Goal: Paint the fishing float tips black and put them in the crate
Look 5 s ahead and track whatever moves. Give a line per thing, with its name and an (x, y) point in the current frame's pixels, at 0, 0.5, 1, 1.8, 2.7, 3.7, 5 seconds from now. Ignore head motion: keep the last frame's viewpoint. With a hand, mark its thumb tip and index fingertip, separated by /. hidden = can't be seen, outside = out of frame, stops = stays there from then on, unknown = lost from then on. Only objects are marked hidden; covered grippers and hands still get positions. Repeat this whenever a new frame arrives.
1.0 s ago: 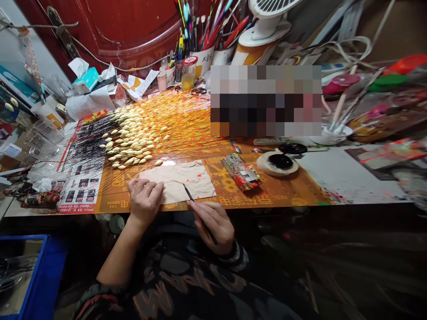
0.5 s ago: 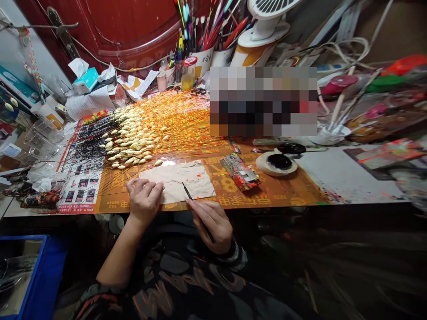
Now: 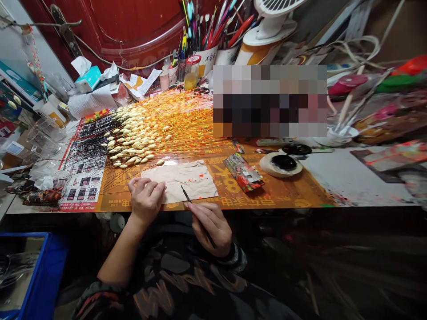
thin black paintbrush: (197, 215) (194, 213) (190, 215) (185, 216) (180, 217) (175, 217) (170, 216)
left hand: (164, 188)/(166, 183) (164, 188)/(165, 184) (165, 188)/(166, 184) (164, 189)/(166, 185) (156, 191)/(158, 186) (155, 191)/(156, 186) (151, 192)/(152, 186)
right hand: (194, 216)/(191, 206) (192, 216)/(188, 204) (187, 217)/(183, 206) (183, 218)/(177, 207) (179, 217)/(172, 208) (174, 217)/(167, 208) (170, 218)/(162, 208)

